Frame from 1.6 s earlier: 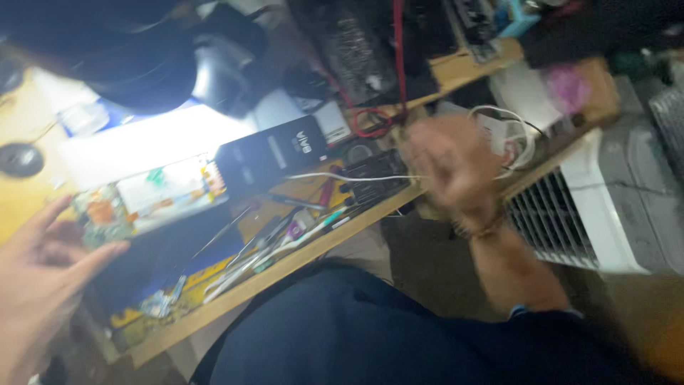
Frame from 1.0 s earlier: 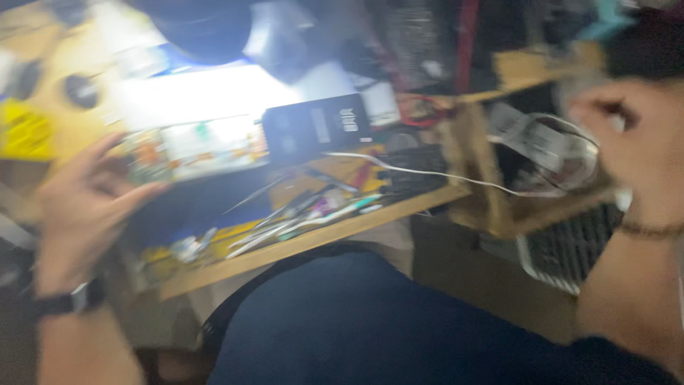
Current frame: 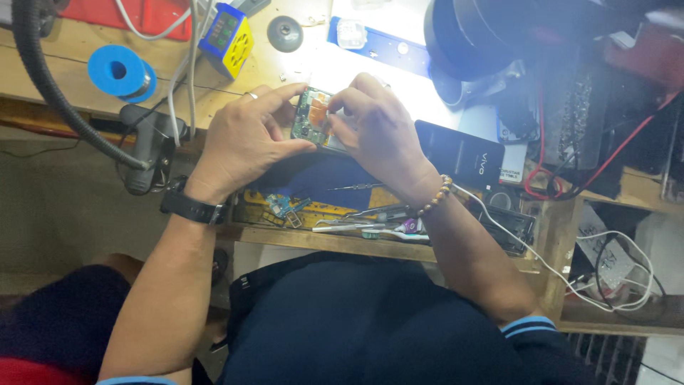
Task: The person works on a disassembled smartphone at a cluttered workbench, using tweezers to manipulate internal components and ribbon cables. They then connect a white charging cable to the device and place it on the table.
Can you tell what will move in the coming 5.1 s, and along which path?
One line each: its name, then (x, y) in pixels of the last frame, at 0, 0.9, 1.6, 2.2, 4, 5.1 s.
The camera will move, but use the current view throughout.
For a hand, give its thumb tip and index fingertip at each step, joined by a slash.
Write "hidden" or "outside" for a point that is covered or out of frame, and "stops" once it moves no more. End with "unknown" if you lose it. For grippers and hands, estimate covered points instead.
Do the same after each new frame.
opened smartphone with exposed battery: (325, 120) (333, 124) (330, 121) (330, 117) (253, 100) (250, 100)
left hand: (314, 152)/(306, 87) (315, 152)/(308, 90) (316, 151)/(307, 90) (314, 152)/(306, 89) (237, 118)/(227, 120) (224, 137)/(215, 113)
right hand: (330, 119)/(334, 113) (343, 114)/(340, 104) (340, 138)/(332, 114) (328, 144)/(328, 111) unknown

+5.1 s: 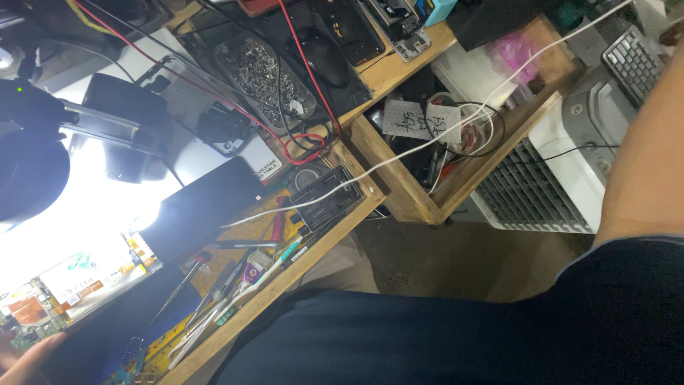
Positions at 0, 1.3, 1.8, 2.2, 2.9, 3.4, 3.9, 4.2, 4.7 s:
opened smartphone with exposed battery: (77, 283) (119, 253) (123, 254) stops
left hand: (80, 337)/(58, 324) (101, 309)/(33, 276) (107, 311)/(39, 276) (114, 307)/(45, 274) stops

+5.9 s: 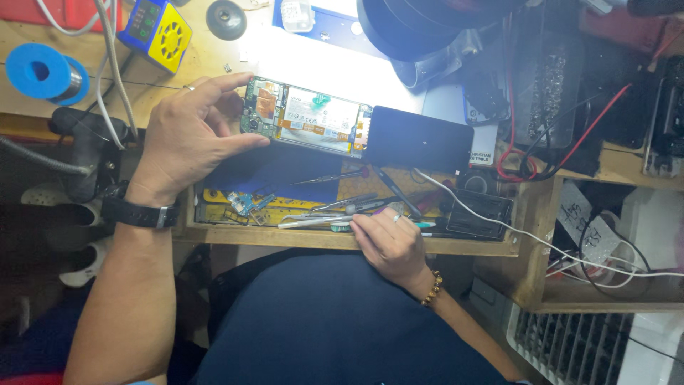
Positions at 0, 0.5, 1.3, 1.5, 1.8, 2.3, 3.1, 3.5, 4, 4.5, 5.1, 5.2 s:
opened smartphone with exposed battery: (308, 117) (310, 115) (311, 105) (313, 102) (314, 101) (319, 102) stops
metal tweezers: (342, 203) (342, 203) (342, 203) (342, 203) (342, 203) (342, 203) (342, 203) (318, 205) (323, 201) (291, 186) (283, 177) (282, 177)
left hand: (265, 145)/(250, 78) (269, 143)/(254, 77) (269, 130)/(253, 66) (266, 127)/(249, 79) (270, 124)/(240, 109) (275, 120)/(235, 121) (275, 123)/(267, 62) (279, 125)/(268, 62) (279, 127)/(267, 62) (278, 129)/(265, 65) (274, 132)/(263, 70) (274, 132)/(263, 70)
right hand: (353, 224)/(356, 217) (356, 221)/(359, 215) (357, 217)/(359, 212) (357, 216)/(359, 211) (358, 215)/(360, 210) (335, 217)/(335, 212) (331, 212)/(323, 205) (327, 209)/(328, 202) (320, 204)/(326, 199) (299, 206)/(297, 200) (286, 199)/(283, 192) (285, 200)/(282, 193)

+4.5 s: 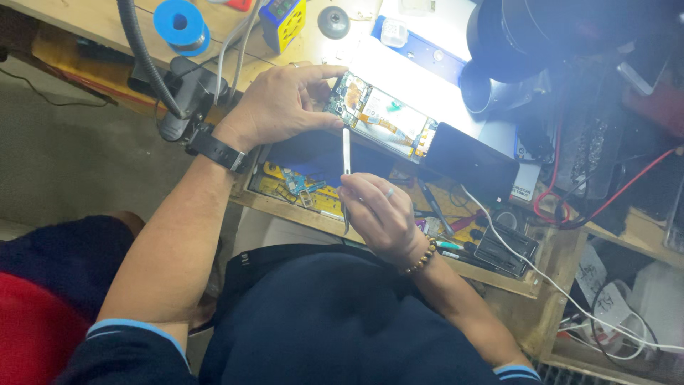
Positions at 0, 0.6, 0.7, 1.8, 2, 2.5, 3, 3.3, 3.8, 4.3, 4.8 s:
metal tweezers: (346, 176) (340, 167) (339, 167) (337, 168) stops
right hand: (344, 199)/(347, 191) (332, 191)/(334, 182) (331, 192)/(333, 183) (320, 185)/(329, 191) stops

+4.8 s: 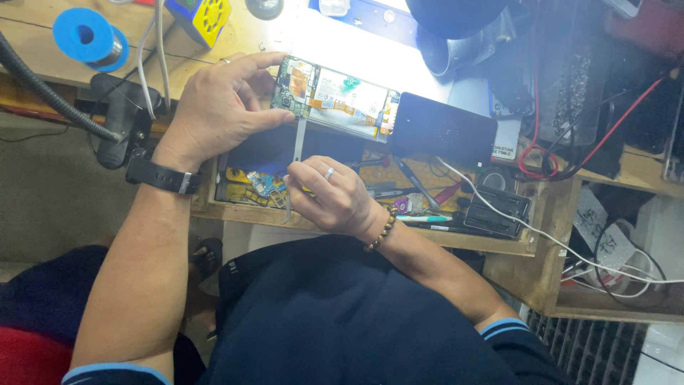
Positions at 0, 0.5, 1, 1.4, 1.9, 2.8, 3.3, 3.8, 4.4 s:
right hand: (289, 182)/(296, 184) (288, 182)/(296, 185) (289, 182)/(297, 186) (290, 187)/(291, 179) (295, 187)/(285, 169) (295, 190)/(281, 171) stops

